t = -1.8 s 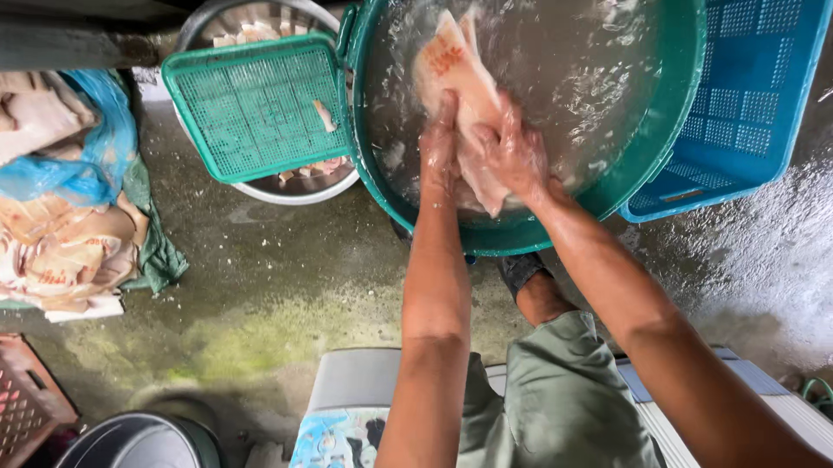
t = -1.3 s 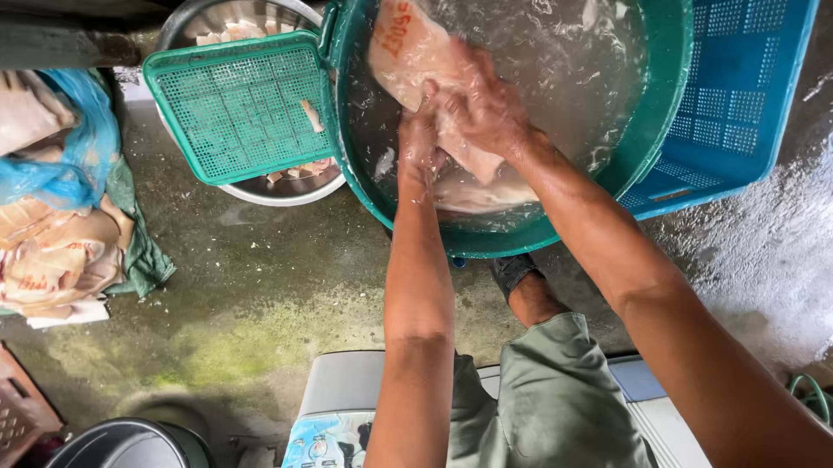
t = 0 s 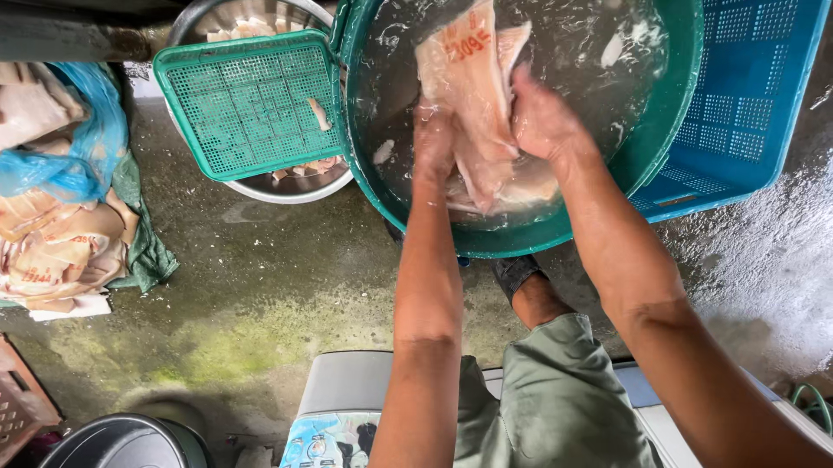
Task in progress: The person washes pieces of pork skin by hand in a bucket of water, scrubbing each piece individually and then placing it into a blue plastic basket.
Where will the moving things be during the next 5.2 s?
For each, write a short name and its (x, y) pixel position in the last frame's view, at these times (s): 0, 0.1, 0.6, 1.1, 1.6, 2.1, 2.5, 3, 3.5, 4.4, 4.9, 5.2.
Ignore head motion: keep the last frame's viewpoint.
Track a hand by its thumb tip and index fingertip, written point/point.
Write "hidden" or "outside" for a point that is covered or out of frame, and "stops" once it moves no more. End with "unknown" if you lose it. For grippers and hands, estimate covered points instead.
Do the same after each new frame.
pork skin with red stamp: (469, 91) (474, 100) (449, 55) (419, 53) (415, 40) (403, 62) (426, 56) (447, 58) (439, 78) (461, 63) (473, 54) (502, 36)
folded pork skin strip: hidden hidden hidden hidden hidden hidden hidden (574, 86) (516, 72) (463, 78) (675, 117) (470, 70)
left hand: (447, 89)/(453, 83) (448, 90)/(461, 79) (419, 77)/(457, 74) (423, 87)/(442, 88) (432, 82)/(431, 82) (438, 88)/(431, 89) (448, 101)/(447, 113) (458, 101)/(463, 95) (466, 106)/(475, 97) (448, 112)/(458, 110) (471, 93)/(477, 88) (457, 97)/(481, 91)
right hand: (511, 78)/(487, 75) (508, 71)/(493, 68) (540, 56)/(538, 40) (509, 63)/(514, 49) (524, 88)/(540, 58) (504, 69)/(514, 51) (504, 74)/(512, 46) (575, 88)/(578, 49) (510, 76)/(503, 66) (467, 104)/(484, 35) (682, 99)/(719, 56) (488, 87)/(506, 49)

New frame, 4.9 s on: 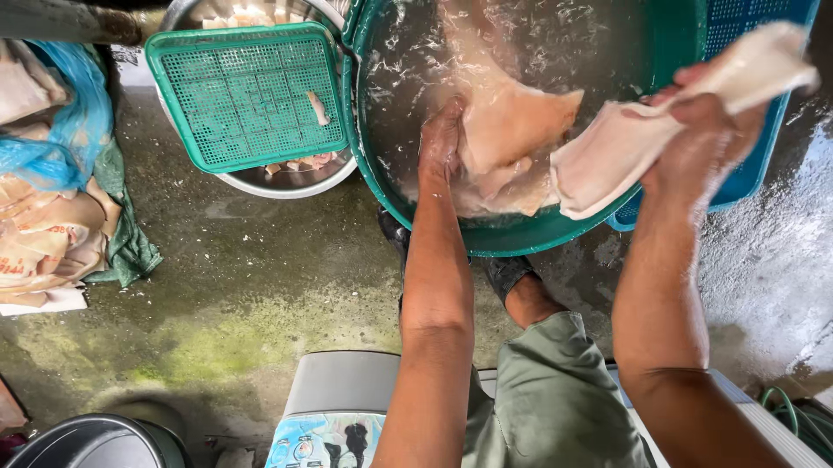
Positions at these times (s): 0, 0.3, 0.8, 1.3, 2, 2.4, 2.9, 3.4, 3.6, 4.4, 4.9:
pork skin with red stamp: (475, 58) (504, 42) (500, 58) (496, 75) (489, 86) (461, 76) (429, 78) (440, 72) (460, 84) (478, 103) (506, 92)
folded pork skin strip: (670, 124) (472, 74) (477, 102) (500, 140) (502, 124) (563, 140) (459, 90) (461, 99) (476, 124) (495, 149) hidden
left hand: (472, 96)/(477, 92) (459, 100)/(482, 95) (466, 90)/(476, 83) (483, 102)/(497, 102) (475, 107)/(481, 117) (443, 84)/(470, 97) (446, 94)/(475, 92) (451, 93)/(470, 85) (436, 95)/(461, 88) (469, 104)/(458, 111) (474, 144)/(481, 95)
right hand: (677, 107)/(712, 67) (490, 91)/(508, 54) (511, 113)/(518, 87) (513, 148)/(498, 133) (521, 137)/(519, 110) (561, 158)/(555, 141) (477, 121)/(482, 78) (467, 86)/(479, 40) (520, 65)/(522, 57) (489, 126)/(502, 123) (514, 141)/(521, 98)

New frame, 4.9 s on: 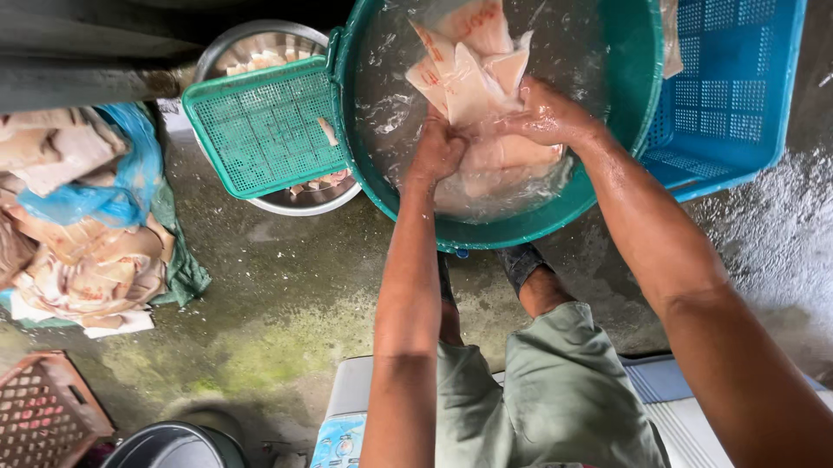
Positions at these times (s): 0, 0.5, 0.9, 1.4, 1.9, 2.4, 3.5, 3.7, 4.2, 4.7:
pork skin with red stamp: (479, 85) (509, 54) (506, 91) (507, 103) (516, 113) (535, 118) (640, 132) (617, 136) (587, 136) (617, 108)
left hand: (459, 136)/(458, 91) (485, 127)/(497, 89) (488, 149)/(495, 115) (500, 149)/(503, 123) (516, 152)/(521, 122) (539, 157)/(549, 125) (650, 154)/(643, 139) (627, 158)/(619, 149) (591, 145)/(580, 122) (619, 132)/(615, 94)
right hand: (492, 128)/(494, 88) (569, 112)/(552, 66) (570, 126)/(558, 93) (570, 135)/(566, 99) (576, 143)/(577, 104) (600, 148)/(607, 108) (691, 164)/(676, 153) (664, 160)/(651, 143) (620, 147)/(627, 128) (636, 138)/(639, 132)

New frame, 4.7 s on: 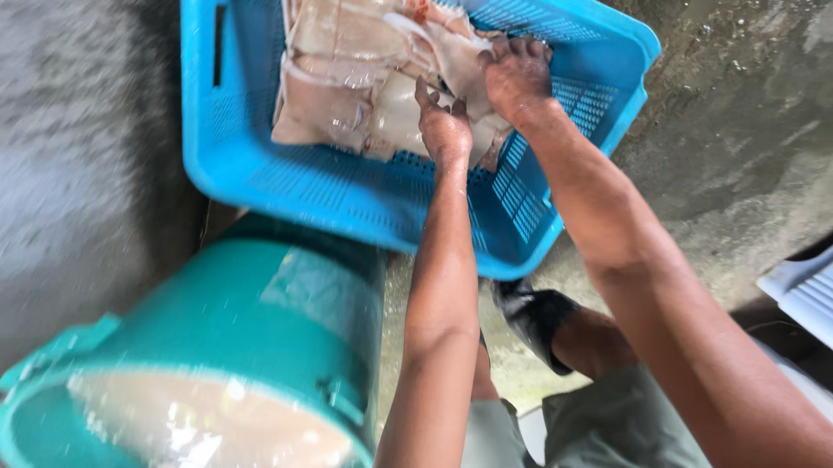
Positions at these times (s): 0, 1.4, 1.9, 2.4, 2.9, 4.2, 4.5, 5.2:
pork skin with red stamp: (449, 55) (272, 411) stops
small pork skin piece: hidden hidden (260, 349) (285, 363) (265, 315) (267, 328) (247, 358) (262, 316)
long pork skin piece with dark stamp: hidden hidden hidden hidden hidden (305, 261) (245, 324) (283, 299)
left hand: (462, 99)/(416, 76) (319, 319)/(294, 307) (244, 384)/(249, 340) (277, 352)/(269, 324) (283, 335)/(308, 315) (282, 336)/(293, 313) (261, 376)/(276, 341) (288, 332)/(293, 311)
right hand: (490, 76)/(489, 62) (340, 256)/(334, 245) (252, 332)/(239, 310) (297, 397)/(259, 378) (313, 369)/(287, 351) (324, 269)/(319, 245) (305, 387)/(269, 378) (249, 290)/(262, 267)

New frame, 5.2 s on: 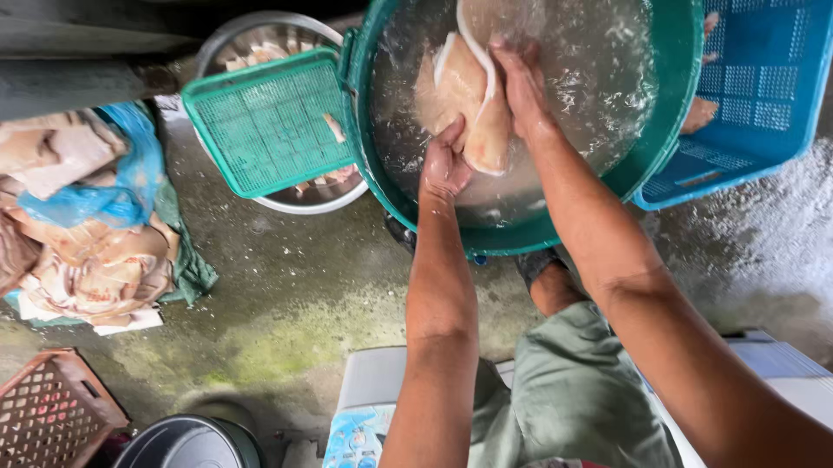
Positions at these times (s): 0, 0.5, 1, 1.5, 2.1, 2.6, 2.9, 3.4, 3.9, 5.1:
long pork skin piece with dark stamp: (492, 91) (518, 76) (504, 77) (472, 84) (445, 83) (427, 68) (423, 55) hidden hidden hidden
wide pale pork skin sheet: hidden hidden (499, 183) (499, 183) (499, 183) (541, 103) (495, 86) (473, 92) (468, 98) (460, 78)
left hand: (456, 117)/(472, 109) (424, 121)/(453, 103) (442, 96)/(465, 93) (460, 99)/(460, 90) (419, 85)/(413, 72) (434, 94)/(438, 85) (439, 99)/(461, 94) (462, 123)/(465, 117) (465, 130)/(474, 122) (441, 121)/(460, 115)
right hand: (502, 53)/(498, 53) (531, 52)/(535, 30) (511, 35)/(547, 2) (517, 74)/(537, 37) (497, 160)/(496, 160) (580, 85)/(555, 70) (519, 111)/(528, 65) (471, 102)/(465, 75) (503, 48)/(498, 54) (423, 149)/(407, 114)

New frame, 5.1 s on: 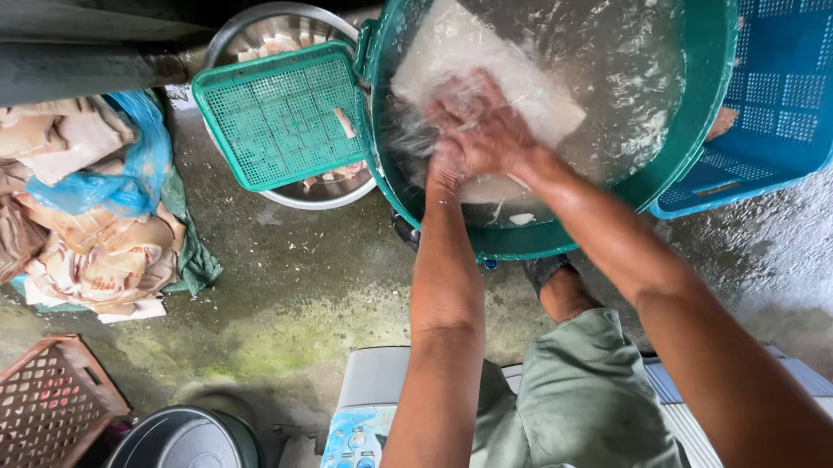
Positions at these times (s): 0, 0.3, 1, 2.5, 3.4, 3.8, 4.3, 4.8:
long pork skin piece with dark stamp: hidden hidden hidden (452, 83) (425, 79) (417, 79) (417, 80) (431, 107)
wide pale pork skin sheet: (482, 78) (495, 92) (498, 110) (521, 88) (494, 86) (489, 92) (460, 93) (443, 53)
large pinkish pork skin sheet: (492, 190) (492, 190) (492, 190) (492, 190) (492, 190) (502, 191) (539, 85) (515, 96)
left hand: (460, 121)/(478, 116) (464, 128)/(482, 129) (461, 121)/(477, 114) (484, 109)/(499, 110) (472, 98)/(487, 91) (482, 102)/(477, 86) (449, 96)/(481, 91) (477, 115)/(493, 109)
right hand: (441, 147)/(427, 111) (456, 129)/(445, 87) (462, 145)/(491, 80) (510, 107)/(540, 54) (558, 167)/(558, 155) (533, 182)/(526, 179) (571, 92)/(552, 68) (496, 101)/(503, 55)

